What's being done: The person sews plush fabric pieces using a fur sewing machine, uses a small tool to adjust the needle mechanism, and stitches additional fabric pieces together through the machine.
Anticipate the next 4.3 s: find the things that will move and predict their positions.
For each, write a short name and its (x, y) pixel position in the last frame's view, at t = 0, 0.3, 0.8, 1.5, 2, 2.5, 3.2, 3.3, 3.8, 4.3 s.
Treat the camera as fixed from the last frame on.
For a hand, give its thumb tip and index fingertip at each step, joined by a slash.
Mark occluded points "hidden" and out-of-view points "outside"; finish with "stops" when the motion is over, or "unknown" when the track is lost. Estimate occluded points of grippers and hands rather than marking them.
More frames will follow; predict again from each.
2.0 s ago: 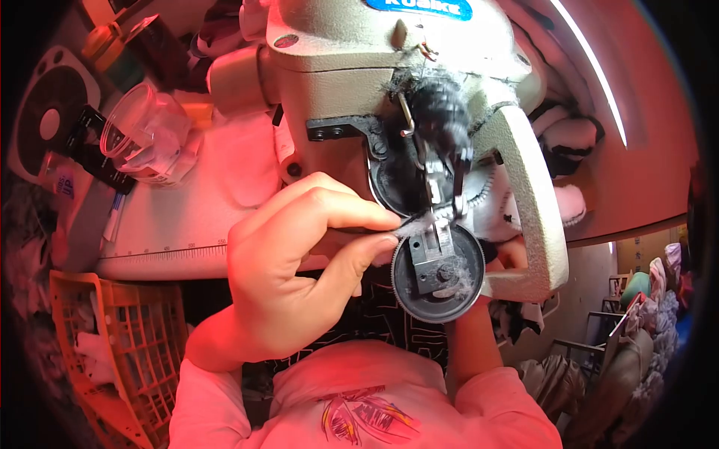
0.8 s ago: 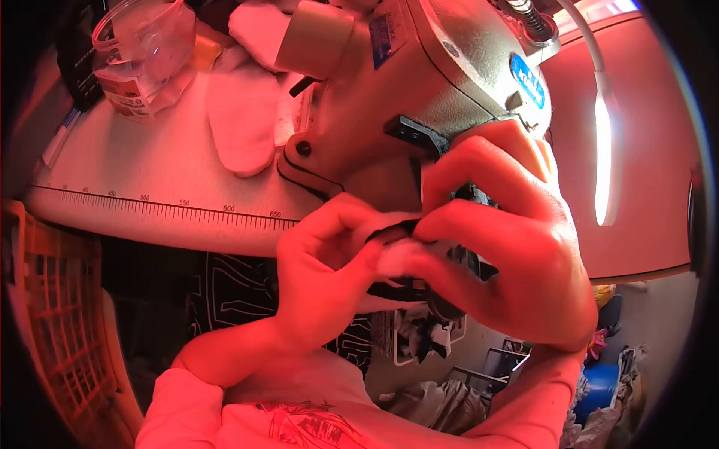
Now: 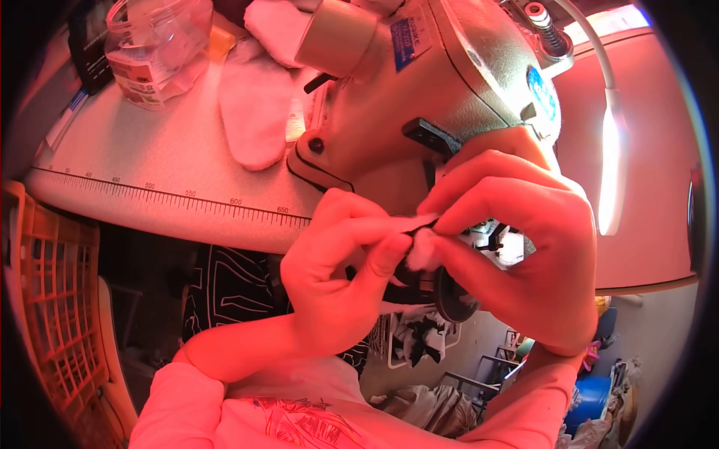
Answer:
white and black plush fabric piece: (418, 245) (416, 252) (423, 245) (424, 240) (408, 238) (433, 239) (423, 236) (423, 239) (420, 233) (428, 241)
left hand: (398, 236)/(408, 226) (395, 220)/(404, 213) (404, 226)/(412, 215) (405, 232)/(409, 220) (416, 243)/(416, 223) (429, 246)/(430, 230) (422, 248)/(430, 235) (423, 249)/(426, 237) (419, 243)/(423, 229) (408, 244)/(421, 217)
right hand: (445, 247)/(456, 236) (441, 275)/(446, 245) (445, 260)/(448, 226) (447, 238)/(454, 222) (453, 245)/(455, 231) (565, 338)/(560, 322) (448, 267)/(458, 236) (445, 268)/(453, 241) (507, 231)/(507, 219) (467, 225)/(467, 207)

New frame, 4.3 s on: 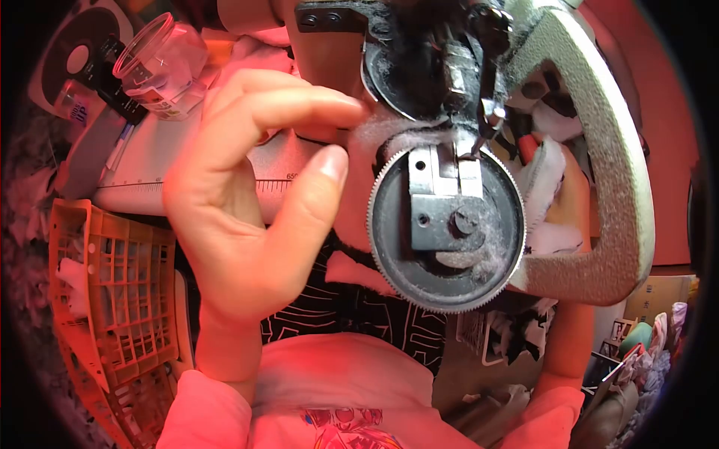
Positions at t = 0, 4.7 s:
screwdriver with red and black handle: (528, 148) (650, 247)
right hand: (537, 169)/(534, 146) (660, 305)/(668, 244)

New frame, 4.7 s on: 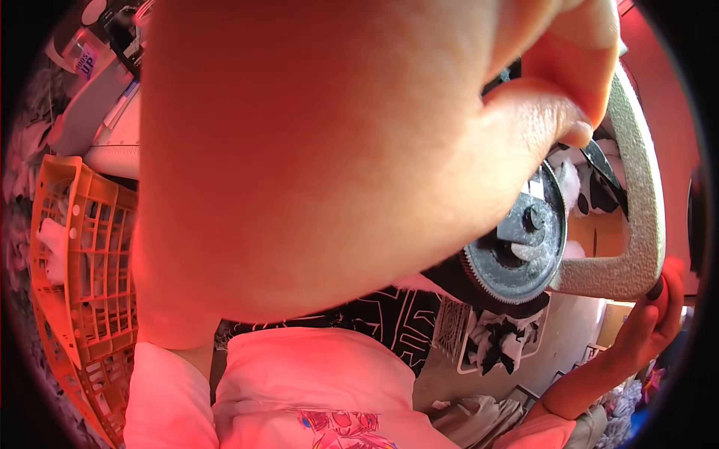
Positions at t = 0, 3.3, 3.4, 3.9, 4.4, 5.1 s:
screwdriver with red and black handle: (646, 269) (651, 269) (651, 269) (653, 270) (642, 259) (633, 263)
right hand: (653, 319)/(661, 269) (647, 300)/(668, 265) (647, 300)/(667, 265) (653, 307)/(669, 259) (666, 317)/(664, 268) (660, 325)/(664, 269)

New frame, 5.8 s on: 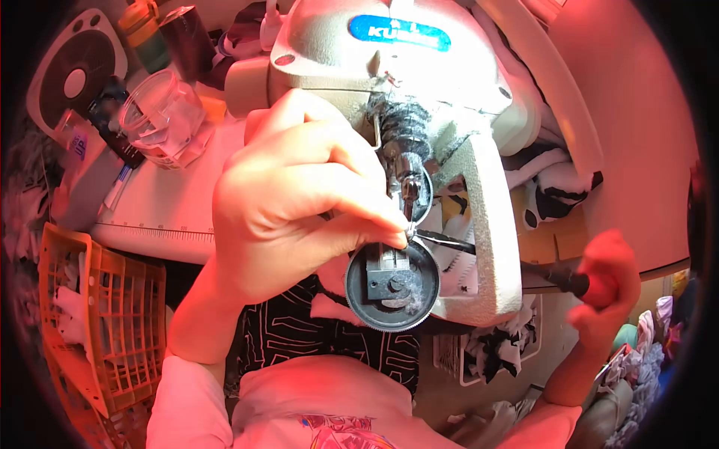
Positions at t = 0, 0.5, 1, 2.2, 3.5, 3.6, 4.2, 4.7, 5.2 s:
white and black plush fabric piece: (335, 278) (335, 278) (335, 278) (362, 234) (362, 239) (362, 239) (358, 241) (344, 240) (332, 230)
screwdriver with red and black handle: (545, 274) (545, 280) (567, 235) hidden hidden hidden hidden hidden (459, 213)
left hand: (391, 242)/(387, 220) (391, 229)/(395, 220) (339, 245)/(319, 236) (377, 246)/(368, 237) (364, 251)/(351, 235) (365, 250)/(352, 234) (368, 250)/(354, 233) (337, 268)/(334, 253) (340, 263)/(329, 236)
right hand: (568, 287)/(588, 258) (563, 312)/(572, 267) (573, 254)/(573, 239) (517, 225)/(518, 195) (372, 309)/(399, 257) (366, 301)/(391, 253) (336, 300)/(371, 258) (315, 303)/(337, 272) (315, 291)/(323, 262)

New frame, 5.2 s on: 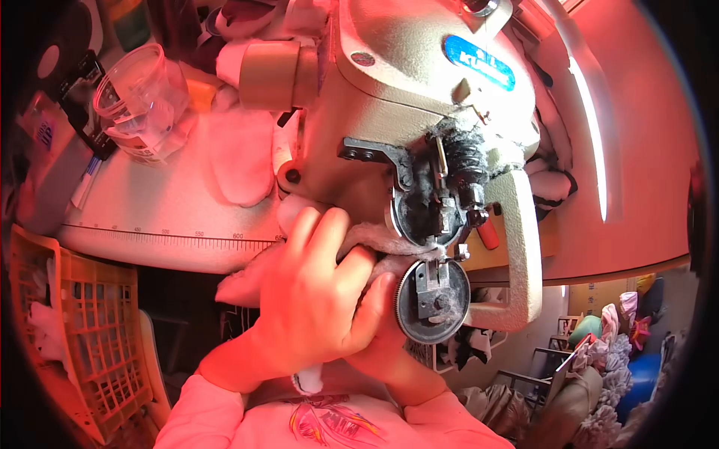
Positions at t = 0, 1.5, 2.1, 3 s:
white and black plush fabric piece: (371, 247) (385, 266) (371, 262) (355, 265)
left hand: (378, 279)/(360, 250) (373, 253)/(371, 249) (360, 276)/(356, 264) (339, 290)/(329, 265)
right hand: (333, 302)/(344, 273) (319, 316)/(327, 307) (306, 328)/(303, 318) (299, 319)/(311, 312)

